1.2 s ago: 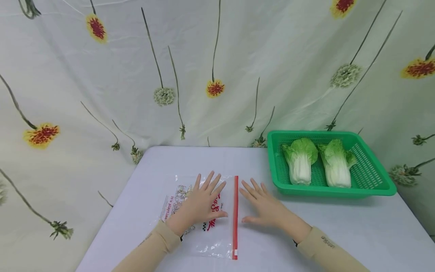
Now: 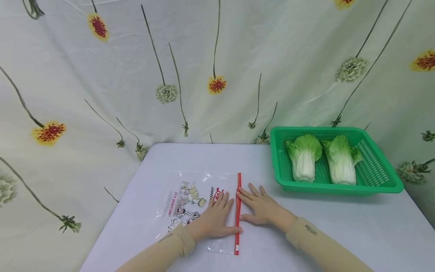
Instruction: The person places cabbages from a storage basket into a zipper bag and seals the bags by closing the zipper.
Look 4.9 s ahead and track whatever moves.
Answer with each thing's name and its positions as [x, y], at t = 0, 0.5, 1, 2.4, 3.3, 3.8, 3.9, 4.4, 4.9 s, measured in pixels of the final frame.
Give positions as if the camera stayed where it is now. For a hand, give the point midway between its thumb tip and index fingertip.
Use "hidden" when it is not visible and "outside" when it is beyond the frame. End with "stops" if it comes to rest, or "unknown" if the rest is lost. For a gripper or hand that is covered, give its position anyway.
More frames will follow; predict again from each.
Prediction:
clear zipper bag with red seal: [199, 212] [199, 213] [199, 212] [207, 180] [222, 172] [225, 176] [225, 175] [223, 169] [228, 175]
left hand: [229, 213] [227, 213] [222, 214] [208, 177] [191, 163] [203, 170] [201, 169] [196, 168] [203, 175]
right hand: [230, 205] [228, 201] [226, 204] [222, 172] [224, 183] [226, 170] [228, 168] stops

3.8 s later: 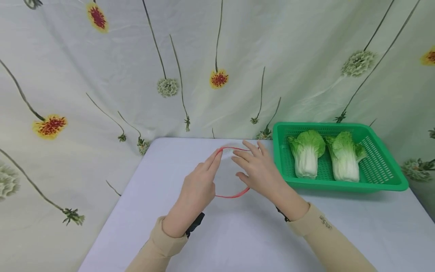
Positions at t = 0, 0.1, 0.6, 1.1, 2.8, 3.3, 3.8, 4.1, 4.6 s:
napa cabbage: [307, 153] [307, 153] [307, 153] [307, 153] [306, 132] [253, 119] [219, 171] [223, 173] [229, 179]
right hand: [227, 166] [230, 164] [231, 164] [231, 166] [301, 134] [249, 129] [223, 164] [226, 167] [230, 173]

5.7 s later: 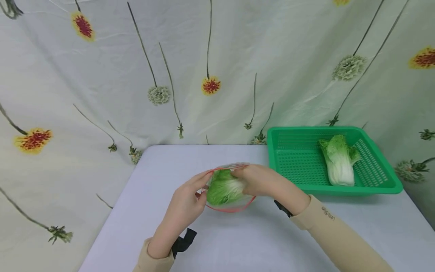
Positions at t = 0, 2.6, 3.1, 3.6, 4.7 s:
clear zipper bag with red seal: [228, 189] [233, 184] [227, 197] [233, 188] [232, 186]
napa cabbage: [228, 188] [231, 193] [220, 203] [226, 202] [229, 201]
napa cabbage: [339, 160] [303, 103] [220, 164] [233, 182] [234, 186]
left hand: [200, 182] [207, 160] [196, 164] [203, 170] [200, 166]
right hand: [230, 183] [289, 117] [231, 170] [235, 181] [254, 168]

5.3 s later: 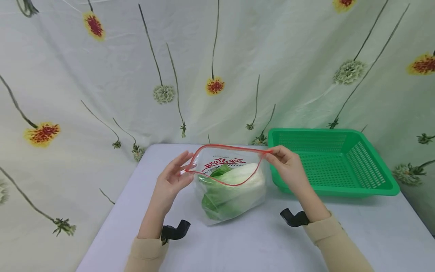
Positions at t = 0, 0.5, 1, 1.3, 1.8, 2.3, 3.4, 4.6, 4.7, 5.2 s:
clear zipper bag with red seal: [230, 185] [226, 180] [227, 181] [229, 181] [232, 189] [236, 193] [247, 196] [237, 195] stops
napa cabbage: [233, 200] [230, 195] [232, 196] [233, 197] [237, 207] [240, 210] [240, 215] stops
napa cabbage: [235, 181] [227, 176] [229, 176] [229, 177] [235, 186] [239, 191] [240, 195] [243, 190] [241, 190] [239, 191]
left hand: [184, 165] [170, 161] unknown
right hand: [255, 154] [263, 149] [262, 149] [267, 148] [271, 155] [273, 159] [201, 161] [248, 162] [257, 161] [277, 164]

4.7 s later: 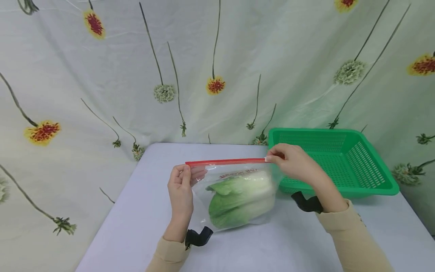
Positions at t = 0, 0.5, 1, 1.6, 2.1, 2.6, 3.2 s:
clear zipper bag with red seal: [237, 193] [236, 195] [234, 195] [234, 200] [234, 204] [233, 212] [235, 224]
napa cabbage: [241, 212] [240, 213] [238, 213] [239, 217] [238, 218] [235, 234] [238, 240]
napa cabbage: [241, 189] [240, 190] [237, 189] [237, 193] [237, 197] [232, 203] [235, 208]
left hand: [184, 166] [181, 165] [179, 165] [188, 188] [194, 199] [191, 200] [191, 210]
right hand: [258, 161] [277, 164] [261, 174] [262, 175] [261, 185] [259, 189] [258, 204]

